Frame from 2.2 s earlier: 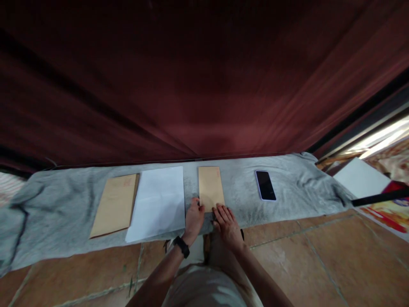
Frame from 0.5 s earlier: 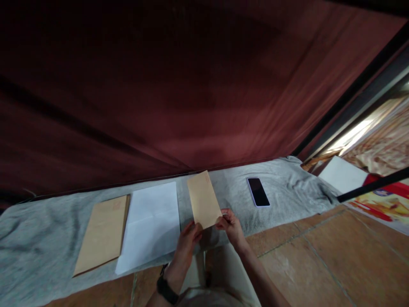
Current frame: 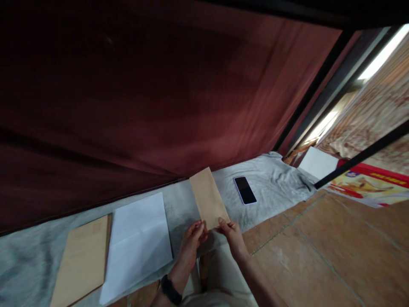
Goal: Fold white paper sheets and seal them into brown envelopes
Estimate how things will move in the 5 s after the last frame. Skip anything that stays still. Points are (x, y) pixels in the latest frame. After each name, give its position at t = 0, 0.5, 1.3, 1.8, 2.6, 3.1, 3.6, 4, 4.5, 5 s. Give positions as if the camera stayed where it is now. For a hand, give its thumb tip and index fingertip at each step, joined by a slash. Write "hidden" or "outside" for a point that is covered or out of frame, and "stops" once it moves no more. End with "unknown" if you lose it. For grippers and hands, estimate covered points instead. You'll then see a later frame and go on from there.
brown envelope: (208, 198) (203, 205) (200, 207) (215, 194) (223, 197) (230, 197) stops
left hand: (205, 225)/(205, 224) (213, 224)/(212, 216) (206, 231)/(202, 228) (216, 215)/(211, 212) (227, 215)/(223, 210) (236, 215)/(232, 210) (236, 216)/(232, 212) (236, 215)/(232, 213) (172, 257)/(160, 240) (152, 275)/(160, 254)
right hand: (219, 219)/(213, 220) (215, 232)/(210, 216) (217, 238)/(213, 225) (229, 215)/(226, 219) (244, 202)/(253, 192) (249, 201)/(255, 189) (246, 218)/(246, 206) (241, 225)/(240, 212) (212, 239)/(209, 225) (182, 251)/(178, 241)

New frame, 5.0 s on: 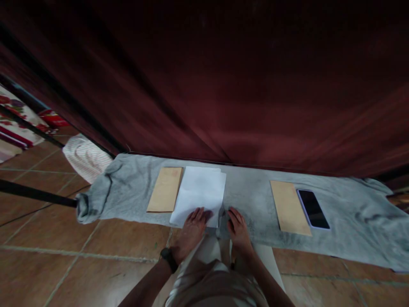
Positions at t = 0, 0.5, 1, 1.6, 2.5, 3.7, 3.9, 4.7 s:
white paper sheet: (201, 198) (242, 204) (246, 201) stops
left hand: (204, 225)/(211, 214) (256, 247)/(259, 230) (240, 236)/(243, 223) (242, 203)/(242, 191) (241, 187)/(240, 178) (245, 226)/(245, 209) (242, 233)/(243, 214) (236, 229)/(240, 224)
right hand: (229, 222)/(227, 213) (262, 213)/(259, 213) (263, 210)/(264, 202) (247, 200)/(247, 190) (245, 188)/(246, 180) (246, 195)/(249, 186) (245, 221)/(246, 209) (264, 234)/(258, 225)

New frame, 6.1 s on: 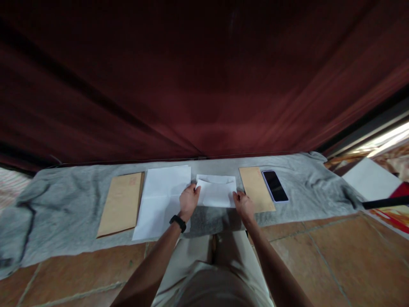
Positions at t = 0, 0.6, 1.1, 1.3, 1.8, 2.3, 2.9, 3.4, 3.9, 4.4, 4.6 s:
left hand: (199, 188)/(197, 191) (200, 183)/(196, 184) (200, 181)/(197, 181) (200, 181)/(198, 180) (200, 181)/(197, 178) (218, 198)/(214, 187) (214, 189)/(215, 178) (209, 187)/(204, 177) (214, 196)/(214, 184) (211, 195)/(207, 183) (212, 193)/(207, 182)
right hand: (235, 194)/(236, 197) (234, 189)/(237, 192) (233, 186)/(237, 189) (234, 186)/(238, 187) (219, 195)/(222, 185) (221, 196)/(222, 185) (215, 186)/(216, 178) (223, 189)/(228, 179) (215, 193)/(216, 183) (223, 196)/(226, 185) (223, 196)/(226, 185)

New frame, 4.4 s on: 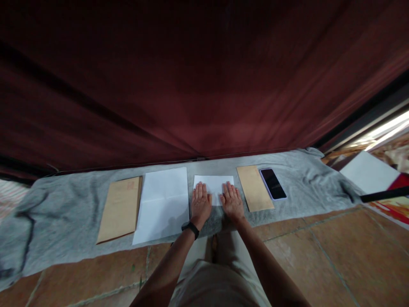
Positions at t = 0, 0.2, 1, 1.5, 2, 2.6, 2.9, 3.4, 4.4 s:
white paper sheet: (214, 189) (214, 189) (214, 189) (213, 189) (215, 183) (215, 198) stops
left hand: (209, 196)/(205, 184) (210, 194)/(205, 183) (202, 194)/(197, 185) (198, 191)/(197, 187) (205, 178)/(206, 180) (198, 200)/(192, 187) (199, 198)/(193, 185) (205, 199)/(203, 187) (207, 202)/(206, 190)
right hand: (222, 196)/(224, 185) (222, 196)/(224, 185) (221, 197)/(224, 185) (222, 196)/(224, 185) (224, 194)/(220, 185) (224, 212)/(221, 214) (222, 205)/(219, 195) (217, 206)/(215, 195) (209, 198)/(208, 188)

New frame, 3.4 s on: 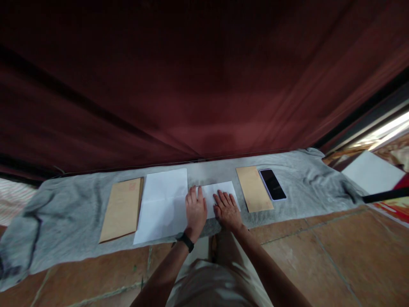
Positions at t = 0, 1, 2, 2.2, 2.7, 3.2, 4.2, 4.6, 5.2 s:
left hand: (205, 200)/(203, 188) (206, 203)/(206, 191) (221, 205)/(219, 193) (213, 207)/(209, 195) (223, 224)/(222, 210) (223, 231)/(222, 214) stops
right hand: (217, 207)/(215, 196) (209, 199)/(208, 189) (224, 197)/(225, 186) (224, 197)/(226, 186) (224, 197)/(226, 186) (224, 197)/(226, 186) (224, 197)/(226, 186) (219, 212)/(213, 204) (215, 197)/(211, 187)

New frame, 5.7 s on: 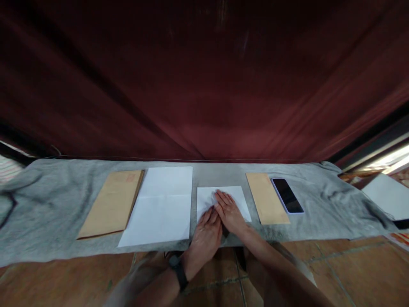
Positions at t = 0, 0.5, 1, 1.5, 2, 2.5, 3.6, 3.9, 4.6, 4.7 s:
white paper sheet: (222, 204) (222, 204) (222, 204) (222, 204) (223, 204) (221, 204) (221, 195) (222, 200) (238, 177) (231, 178)
left hand: (221, 226)/(224, 213) (221, 209)/(220, 197) (218, 204)/(210, 191) stops
right hand: (217, 205)/(213, 194) (225, 204)/(223, 193) (227, 203)/(228, 191) (228, 202)/(229, 191) (231, 205)/(232, 192) (242, 202)/(245, 199) (232, 210)/(229, 209) (227, 216)/(224, 217) (242, 200)/(237, 200) (236, 203)/(231, 202)

